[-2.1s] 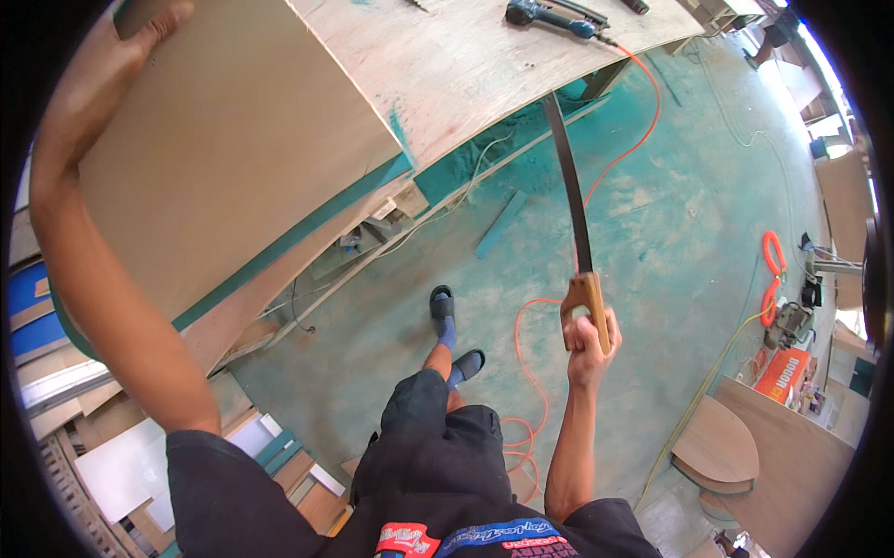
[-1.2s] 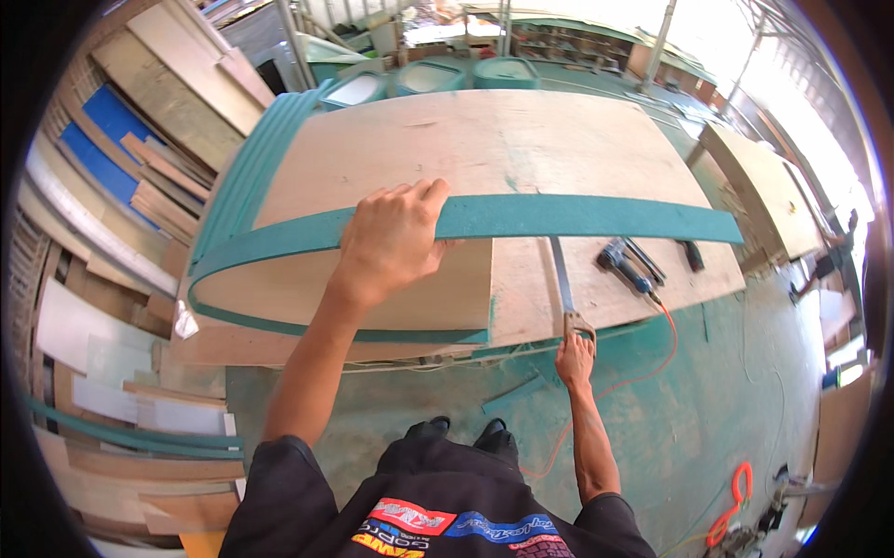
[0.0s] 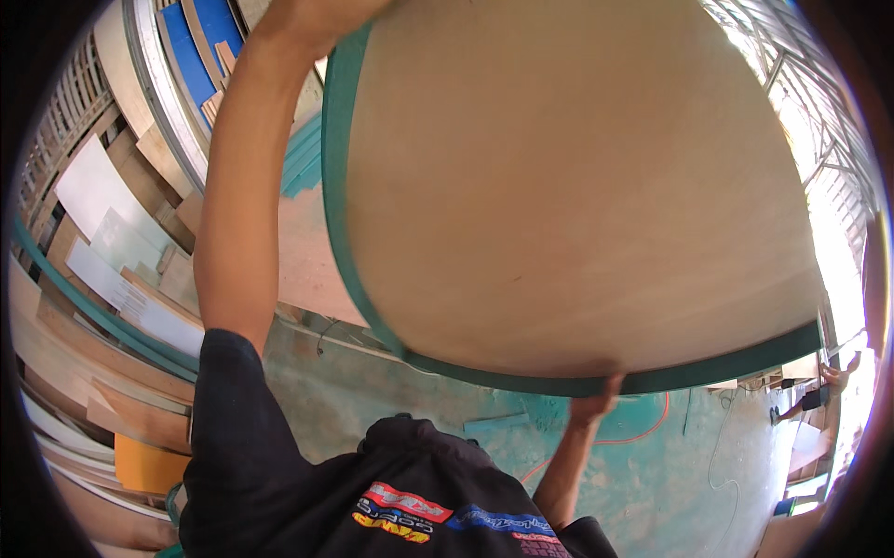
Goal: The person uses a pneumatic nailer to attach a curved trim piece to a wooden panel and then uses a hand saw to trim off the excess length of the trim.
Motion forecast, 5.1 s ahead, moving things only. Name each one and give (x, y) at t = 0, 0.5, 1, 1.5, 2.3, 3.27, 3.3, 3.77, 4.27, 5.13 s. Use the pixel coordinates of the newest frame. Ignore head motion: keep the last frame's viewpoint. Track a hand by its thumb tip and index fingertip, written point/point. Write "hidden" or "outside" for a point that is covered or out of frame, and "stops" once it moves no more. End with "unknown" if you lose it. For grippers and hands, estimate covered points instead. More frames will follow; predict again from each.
curved wooden panel with teal trim: (566, 195) (615, 218) (531, 260) (539, 263) (453, 260) (466, 264) (466, 264) (473, 253) (471, 245) (405, 230)
left hand: outside (422, 146)/(438, 148) (422, 277)/(405, 283) (554, 290)/(541, 276) (500, 326)/(440, 269) (404, 359)/(378, 296) (397, 357)/(373, 295) (367, 325)/(329, 281) (339, 279)/(318, 252) (261, 180)/(261, 163)
right hand: (613, 374)/(609, 350) (772, 319)/(773, 315) (611, 214)/(639, 230) (588, 229)/(609, 226) (434, 158)/(456, 137) (460, 179)/(483, 163) (460, 179)/(484, 164) (467, 209)/(490, 178) (507, 209)/(525, 156) (404, 194)/(451, 186)

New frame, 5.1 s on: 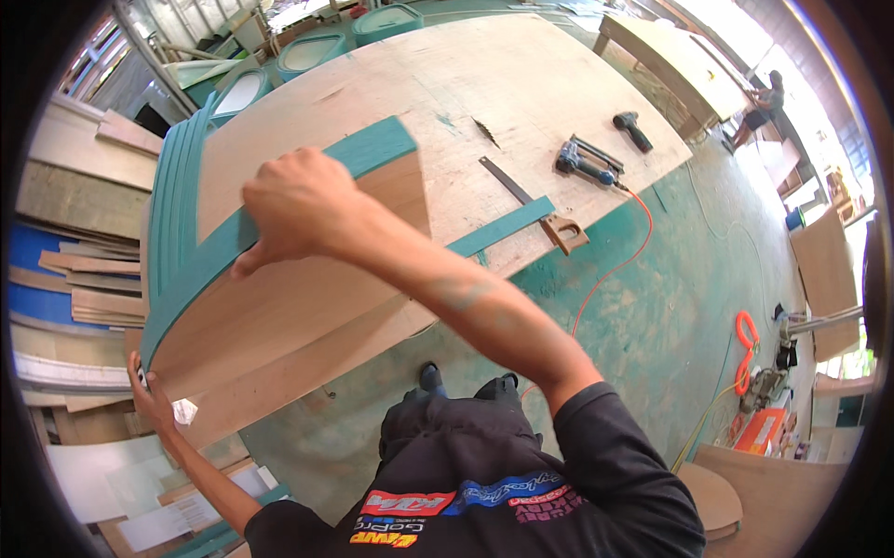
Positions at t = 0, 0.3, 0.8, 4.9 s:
hand saw with wooden handle: (529, 202) (529, 202) (529, 202) (448, 313)
curved wooden panel with teal trim: (286, 286) (312, 292) (388, 270) hidden
left hand: (144, 374)/(131, 354) (171, 177)/(187, 149) (380, 98)/(344, 176) unknown
right hand: (248, 284)/(284, 219) (233, 273)/(237, 226) (563, 256)/(572, 241) (469, 356)/(477, 362)

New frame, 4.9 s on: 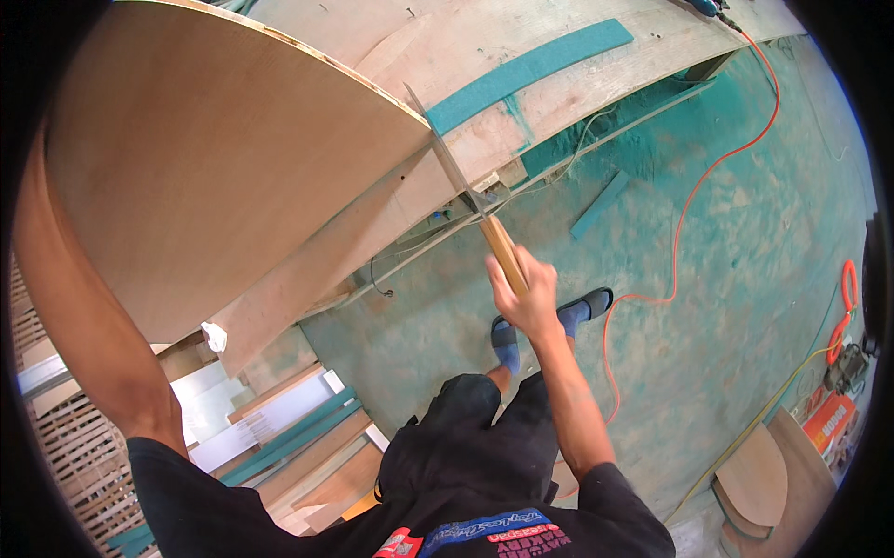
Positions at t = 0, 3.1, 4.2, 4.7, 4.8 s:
hand saw with wooden handle: (468, 197) (477, 220) (467, 202) (478, 219) (459, 178)
right hand: (494, 268)/(510, 278) (502, 294)/(508, 269) (494, 283)/(501, 263) (506, 306)/(514, 290) (486, 262)/(493, 242)

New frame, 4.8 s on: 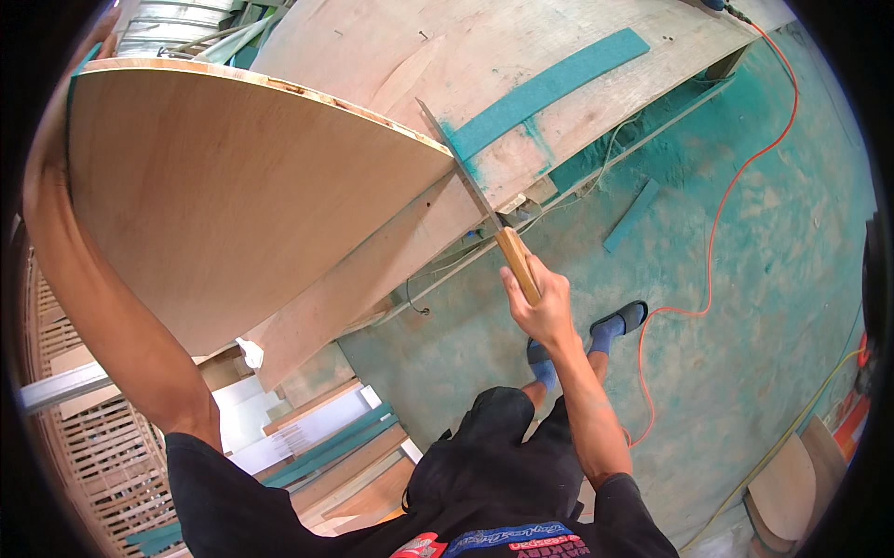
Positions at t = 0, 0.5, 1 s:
hand saw with wooden handle: (482, 202) (501, 245) (496, 226)
right hand: (512, 286)/(519, 265) (528, 325)/(535, 316) (517, 298)/(524, 273)

